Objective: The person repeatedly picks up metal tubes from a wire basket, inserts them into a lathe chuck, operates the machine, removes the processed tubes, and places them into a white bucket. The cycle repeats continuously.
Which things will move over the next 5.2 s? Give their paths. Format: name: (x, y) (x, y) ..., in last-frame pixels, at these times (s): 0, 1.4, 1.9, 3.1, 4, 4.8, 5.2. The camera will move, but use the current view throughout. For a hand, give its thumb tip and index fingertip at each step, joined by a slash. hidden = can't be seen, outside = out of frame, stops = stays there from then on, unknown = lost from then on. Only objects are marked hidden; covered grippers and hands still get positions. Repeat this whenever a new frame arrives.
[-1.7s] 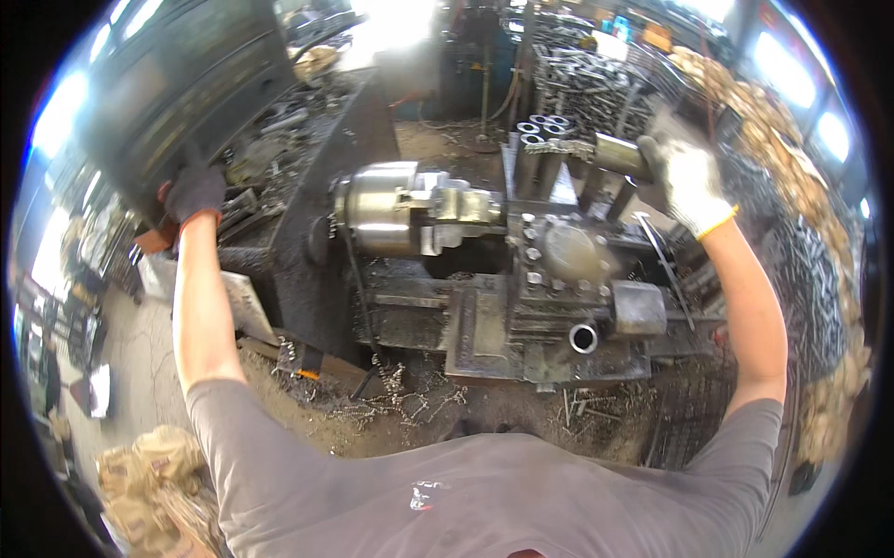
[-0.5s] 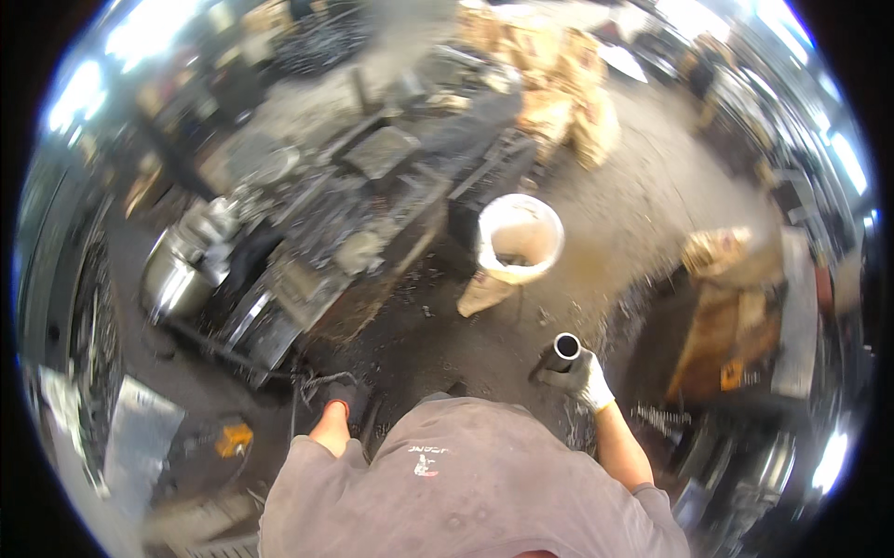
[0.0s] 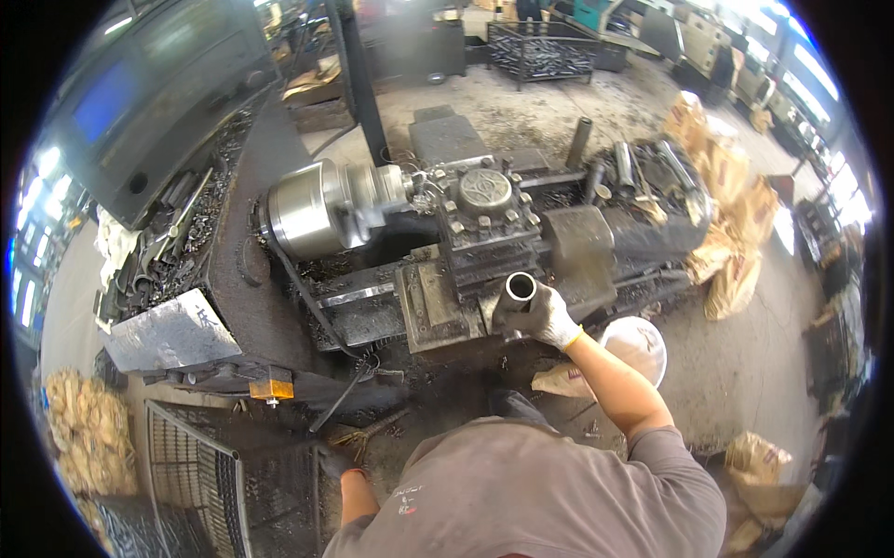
metal tube: (513, 300) (510, 299) (510, 299) (510, 299) (510, 299) (510, 299) (477, 258)
metal tube: (409, 183) (409, 183) (409, 183) (409, 183) (431, 182) (637, 332) hidden
left hand: (329, 435)/(326, 438) (410, 341)/(405, 338) (424, 305)/(417, 290) (342, 229)/(313, 193) (415, 203)/(407, 172) (412, 203)/(404, 168) (386, 276)/(374, 251)
right hand: (504, 319)/(507, 300) (509, 105)/(509, 104) (476, 102)/(478, 102) (467, 113)/(471, 115) (447, 203)/(448, 202) (640, 314)/(649, 306) (488, 261)/(469, 232)

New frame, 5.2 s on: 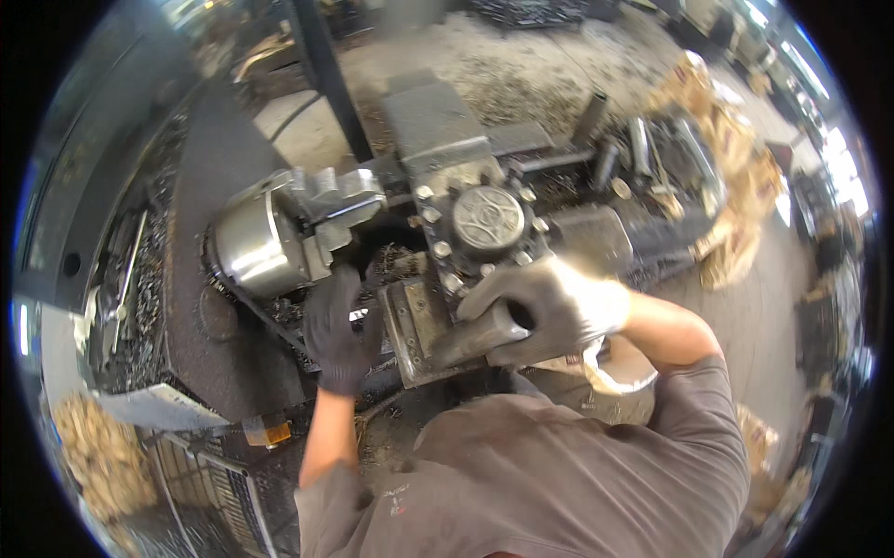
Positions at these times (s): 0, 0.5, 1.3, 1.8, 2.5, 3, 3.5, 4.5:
metal tube: (482, 335) (419, 183) (362, 201) (362, 201) hidden hidden hidden hidden
left hand: (367, 308)/(350, 283) (273, 454)/(273, 439) (219, 353)/(189, 339) (247, 211)/(213, 194) outside (570, 475)/(571, 473) outside/(552, 557) (632, 534)/(627, 530)
right hand: (495, 336)/(471, 302) (460, 186)/(446, 176) (551, 268)/(527, 253) (518, 346)/(502, 337) (429, 403)/(426, 398) (377, 464)/(377, 458) (386, 534)/(386, 531) outside

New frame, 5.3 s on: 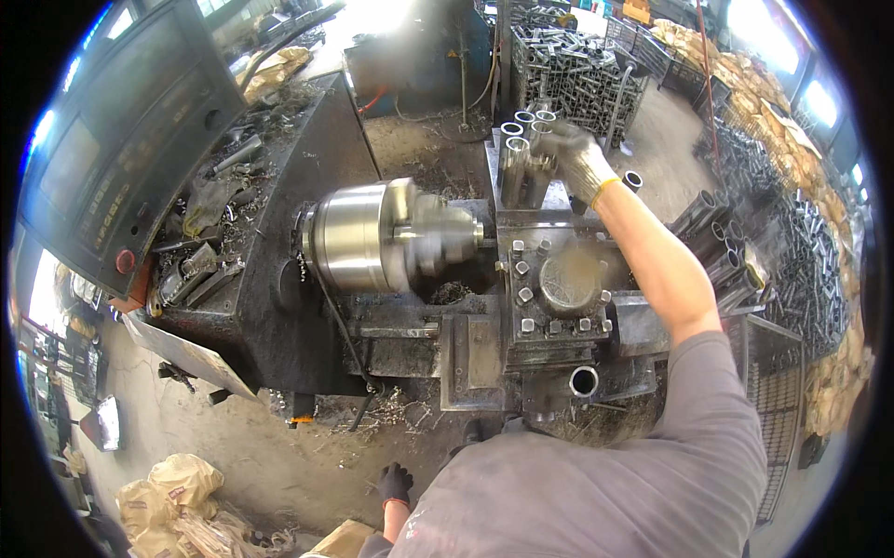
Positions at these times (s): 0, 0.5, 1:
metal tube: (479, 232) (479, 229) (512, 234)
right hand: (525, 134)/(526, 121) (482, 253)/(495, 240) (550, 246)/(541, 240)

